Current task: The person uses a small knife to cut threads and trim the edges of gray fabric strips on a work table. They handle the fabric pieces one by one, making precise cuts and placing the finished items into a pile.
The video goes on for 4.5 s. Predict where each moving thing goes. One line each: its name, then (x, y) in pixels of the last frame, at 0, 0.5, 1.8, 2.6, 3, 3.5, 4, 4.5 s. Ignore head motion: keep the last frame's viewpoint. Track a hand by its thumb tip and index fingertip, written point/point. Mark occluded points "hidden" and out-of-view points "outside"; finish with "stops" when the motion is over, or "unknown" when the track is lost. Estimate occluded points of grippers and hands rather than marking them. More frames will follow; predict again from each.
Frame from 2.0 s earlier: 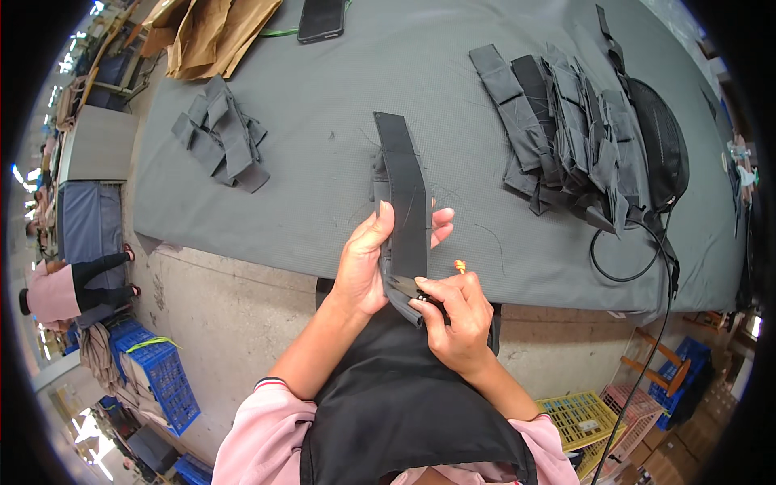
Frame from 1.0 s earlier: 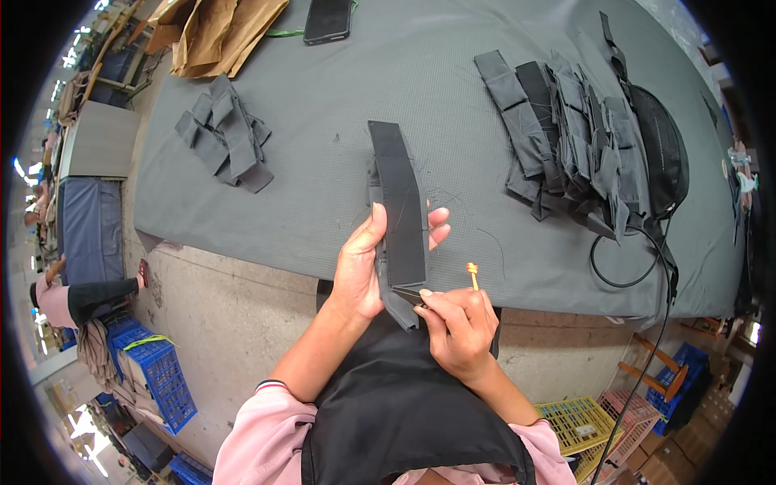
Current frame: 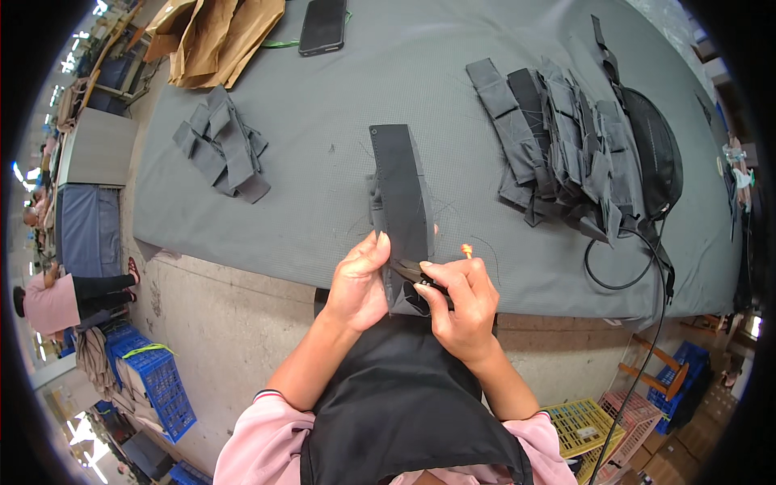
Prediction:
gray fabric strip: (403, 216) (401, 219) (403, 234) (419, 249) (418, 252) (403, 256) (408, 262) (413, 269)
small black thread snips: (422, 278) (445, 285) (446, 291) (413, 292) (435, 298) (465, 279) (456, 266) (461, 259)
left hand: (377, 231)/(410, 220) (378, 228)/(409, 223) (381, 233)/(405, 230) (410, 260)/(443, 261) (398, 242)/(433, 249) (391, 239)/(415, 235) (401, 241)/(419, 239) (405, 249)/(422, 250)
right hand: (420, 283)/(428, 265) (444, 285)/(452, 274) (437, 291)/(444, 280) (411, 297)/(418, 280) (412, 299)/(428, 272) (452, 284)/(462, 259) (455, 272)/(461, 251) (459, 265)/(463, 247)

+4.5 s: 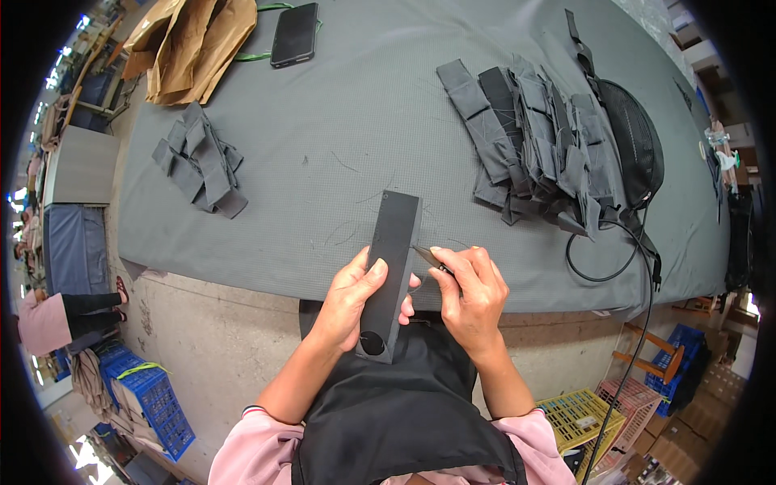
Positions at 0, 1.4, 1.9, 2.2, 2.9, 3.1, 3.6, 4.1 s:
gray fabric strip: (390, 275) (405, 310) (398, 306) (396, 307) (386, 325) (382, 331) stops
small black thread snips: (439, 263) (463, 254) (451, 258) (454, 275) (457, 274) (455, 279) (452, 290) (460, 283)
left hand: (382, 257)/(399, 256) (392, 272)/(422, 261) (395, 258)/(429, 244) (396, 263)/(426, 251) (398, 284)/(432, 279) (397, 291)/(427, 288) (403, 301)/(431, 297) (407, 297)/(429, 290)
right hand: (437, 268)/(440, 251) (434, 259)/(433, 262) (448, 266)/(454, 241) (448, 262)/(443, 248) (464, 282)/(457, 261) (463, 288)/(451, 269) (459, 297)/(450, 279) (463, 291)/(460, 272)

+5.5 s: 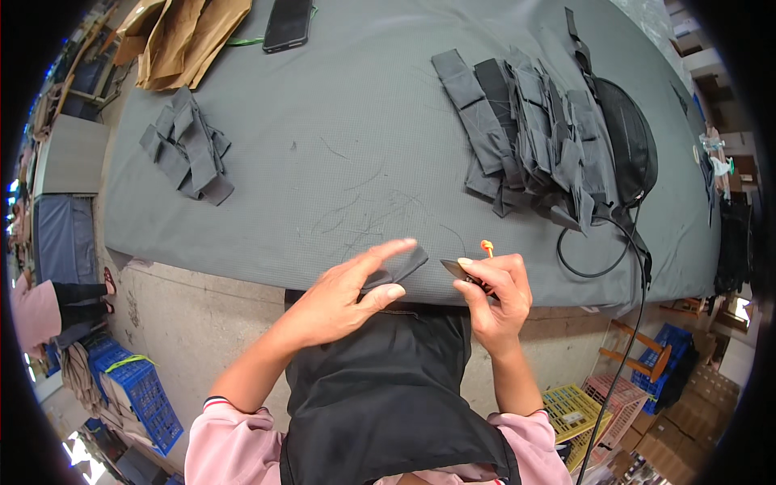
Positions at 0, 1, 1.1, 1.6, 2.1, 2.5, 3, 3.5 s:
gray fabric strip: (373, 289) (379, 265) (379, 264) (404, 278) (388, 276) (389, 280) (390, 279) (392, 290)
small black thread snips: (464, 274) (451, 265) (463, 269) (448, 232) (438, 278) (427, 272) (409, 269) (423, 297)
left hand: (405, 290)/(407, 236) (405, 270)/(393, 216) (403, 269)/(391, 214) (416, 301)/(387, 214) (395, 272)/(399, 256) (394, 277)/(401, 263) (400, 279)/(401, 262) (399, 289)/(391, 270)
right hand: (455, 280)/(465, 264) (443, 264)/(454, 248) (452, 267)/(466, 253) (421, 230)/(416, 225) (428, 280)/(441, 260) (429, 278)/(432, 265) (412, 273)/(415, 258) (399, 294)/(415, 285)

